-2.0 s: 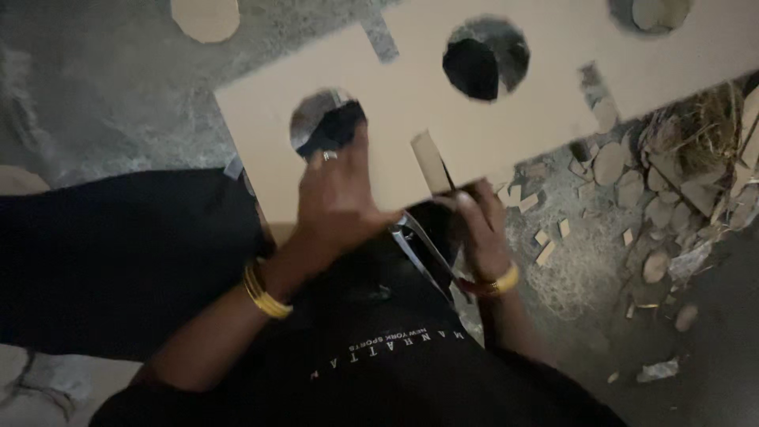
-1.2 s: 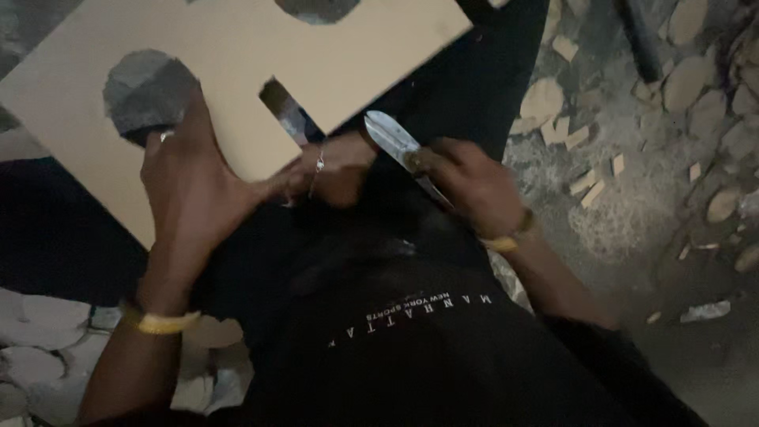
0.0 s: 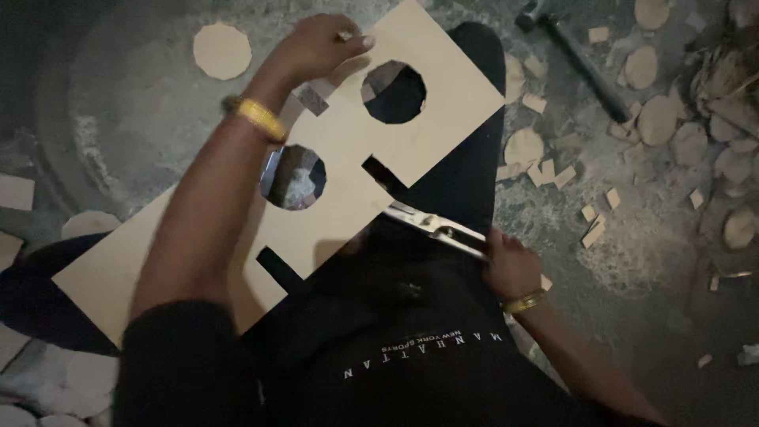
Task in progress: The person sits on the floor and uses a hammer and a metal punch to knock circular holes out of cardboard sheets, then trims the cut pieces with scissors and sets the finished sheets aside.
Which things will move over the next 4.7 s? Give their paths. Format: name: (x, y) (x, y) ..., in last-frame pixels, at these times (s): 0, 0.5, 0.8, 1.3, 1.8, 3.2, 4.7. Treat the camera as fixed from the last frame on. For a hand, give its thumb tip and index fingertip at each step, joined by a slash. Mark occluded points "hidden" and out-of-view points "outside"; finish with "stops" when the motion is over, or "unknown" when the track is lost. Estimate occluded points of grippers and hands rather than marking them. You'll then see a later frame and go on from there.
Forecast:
cardboard sheet with three round holes: (311, 208) (340, 191) (357, 193) stops
large metal scissors: (436, 228) (460, 207) (460, 189) (459, 183) (457, 180) (448, 192) (450, 185)
left hand: (369, 51)/(349, 26) (418, 78)/(406, 60) (433, 94)/(422, 90) (435, 98)/(429, 92) (433, 100)/(427, 98) (425, 110)/(401, 118) (417, 109)/(392, 121)
right hand: (489, 251)/(491, 238) (476, 267)/(487, 278) (478, 244)/(482, 246) (474, 237)/(478, 247) (474, 228)/(476, 236) (461, 245)/(464, 249) (465, 238)/(472, 243)

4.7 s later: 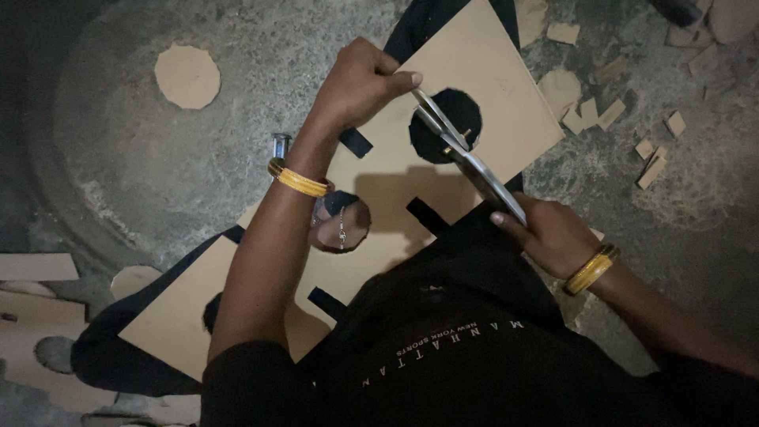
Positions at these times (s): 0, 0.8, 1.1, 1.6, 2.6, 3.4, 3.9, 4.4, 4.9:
cardboard sheet with three round holes: (362, 192) (361, 197) (363, 195) (377, 213) (355, 190) (417, 174) (421, 178) (417, 178) (412, 179)
large metal scissors: (468, 157) (466, 153) (466, 150) (472, 182) (458, 185) (456, 155) (457, 148) (451, 178) (439, 172)
left hand: (413, 79)/(387, 101) (412, 77)/(396, 92) (413, 75)/(402, 84) (426, 72)/(410, 54) (304, 167)/(286, 174) (371, 88)/(376, 72) (378, 88)/(380, 72) (381, 97)/(364, 96) (381, 99)/(366, 106)
right hand: (493, 218)/(504, 217) (492, 211)/(504, 224) (483, 203)/(504, 224) (494, 239)/(508, 257) (494, 242)/(519, 258) (486, 213)/(489, 210) (481, 198)/(503, 213) (480, 240)/(485, 230) (467, 231)/(473, 221)

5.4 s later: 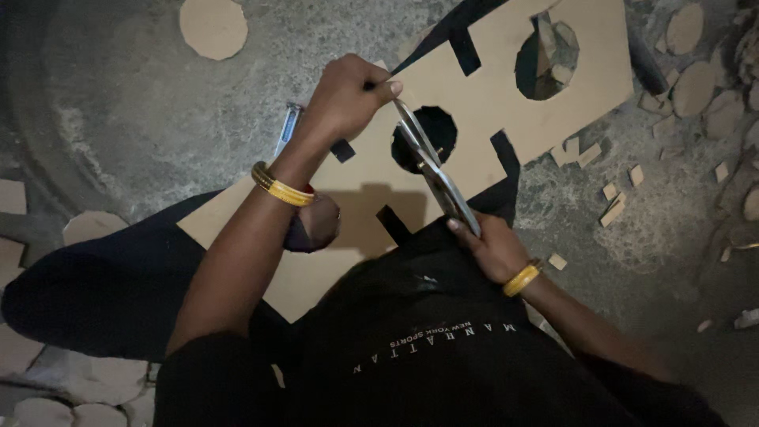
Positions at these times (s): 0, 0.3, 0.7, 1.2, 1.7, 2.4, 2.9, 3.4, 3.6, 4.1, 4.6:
cardboard sheet with three round holes: (415, 178) (414, 168) (441, 129) (433, 125) (452, 117) (507, 76) (518, 73) (515, 78) (512, 75) (515, 77) (505, 70)
large metal scissors: (436, 168) (440, 172) (453, 195) (450, 196) (435, 187) (413, 178) (413, 173) (414, 199) (406, 196) (401, 191) (406, 186)
left hand: (396, 86)/(380, 102) (405, 74)/(406, 56) (397, 88)/(388, 73) (390, 110)/(384, 91) (299, 143)/(281, 144) (341, 105)/(348, 95) (344, 109)/(350, 94) (352, 117)/(344, 103) (351, 120)/(341, 107) (349, 122)/(344, 104) (355, 126)/(335, 90)
right hand: (451, 223)/(457, 230) (459, 228)/(468, 236) (473, 250)/(481, 268) (468, 250)/(491, 265) (465, 234)/(468, 247) (454, 228)/(457, 215) (447, 215)/(455, 205) (454, 250)/(459, 233) (445, 245)/(451, 228) (435, 237)/(439, 225) (443, 229)/(459, 232)

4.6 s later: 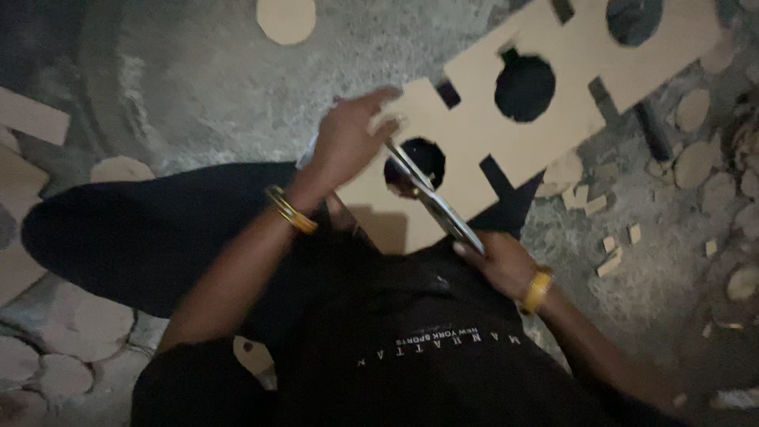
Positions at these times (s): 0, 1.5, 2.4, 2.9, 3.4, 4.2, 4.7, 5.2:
cardboard sheet with three round holes: (528, 119) outside stops
large metal scissors: (433, 196) (559, 168) stops
plain rectangular cardboard sheet: hidden hidden outside outside outside outside (337, 5) (337, 5)
metal punch chisel: (322, 129) (322, 129) (322, 129) (322, 129) (322, 129) (310, 142) (325, 108) (173, 64)
metal hammer: (652, 133) (652, 133) (652, 133) (652, 133) (652, 133) (652, 133) (652, 133) (573, 120)
left hand: (397, 132)/(386, 96) outside outside unknown
right hand: (456, 246)/(468, 254) outside outside outside outside (331, 119)/(308, 101) (356, 97)/(339, 89) unknown

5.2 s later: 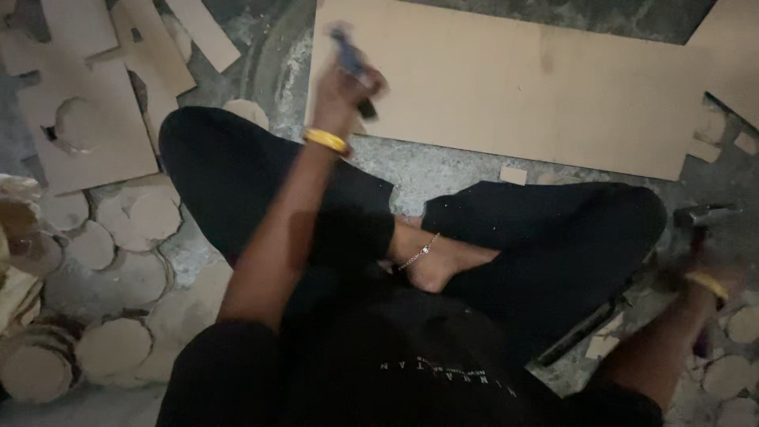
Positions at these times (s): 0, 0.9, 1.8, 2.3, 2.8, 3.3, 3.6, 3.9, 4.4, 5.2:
metal punch chisel: (352, 69) (319, 58) (337, 68) (367, 51) (368, 47) (329, 43) (334, 43) (358, 31) (356, 25) (341, 26)
metal hammer: (634, 243) (520, 191) (443, 182) (508, 62) (434, 82) (453, 160) (453, 159) (493, 84) (441, 68) (456, 166)
left hand: (372, 81)/(366, 63) (325, 50)/(323, 48) (335, 62)/(335, 61) (366, 58)/(365, 40) (372, 54)/(369, 39) (338, 43)/(340, 32) (344, 46)/(346, 42) (362, 40)/(361, 31) (367, 38)/(365, 27) (354, 25)/(356, 19)

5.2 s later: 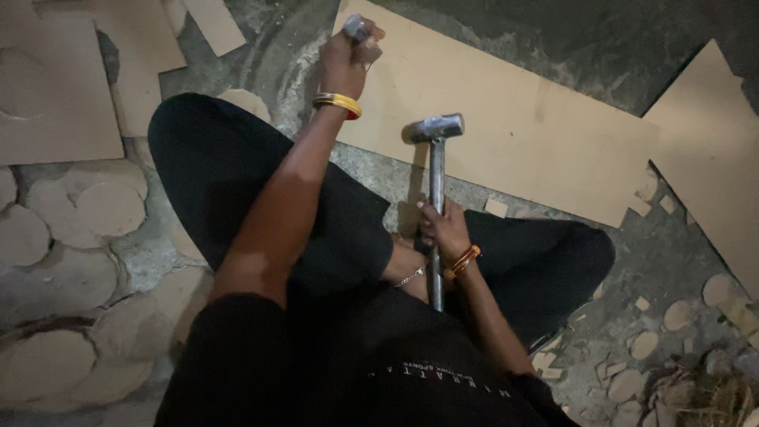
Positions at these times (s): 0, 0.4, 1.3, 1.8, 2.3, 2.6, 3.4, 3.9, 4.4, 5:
metal punch chisel: (361, 33) (397, 35) (361, 33) (364, 33) (413, 35) (414, 37) (404, 23) (423, 34) (397, 37) (429, 41)
metal hammer: (436, 184) (604, 88) (450, 192) (450, 192) (452, 130) (453, 79) (474, 152) (631, 105) (449, 194) (661, 120)
left hand: (371, 33)/(374, 27) (393, 44)/(398, 24) (362, 13)/(367, 12) (377, 26)/(378, 24) (403, 41)/(409, 30) (407, 43)/(414, 35) (408, 35)/(413, 33) (418, 40)/(417, 40) (402, 21)/(401, 16) (422, 44)/(429, 47)
right hand: (422, 204)/(429, 209) (698, 107)/(708, 102) (430, 217)/(436, 223) (430, 215)/(436, 219) (723, 112)/(754, 110) (450, 135)/(464, 129) (447, 187)/(457, 189) (507, 111)/(518, 118) (430, 219)/(436, 223) (727, 133)/(749, 129)

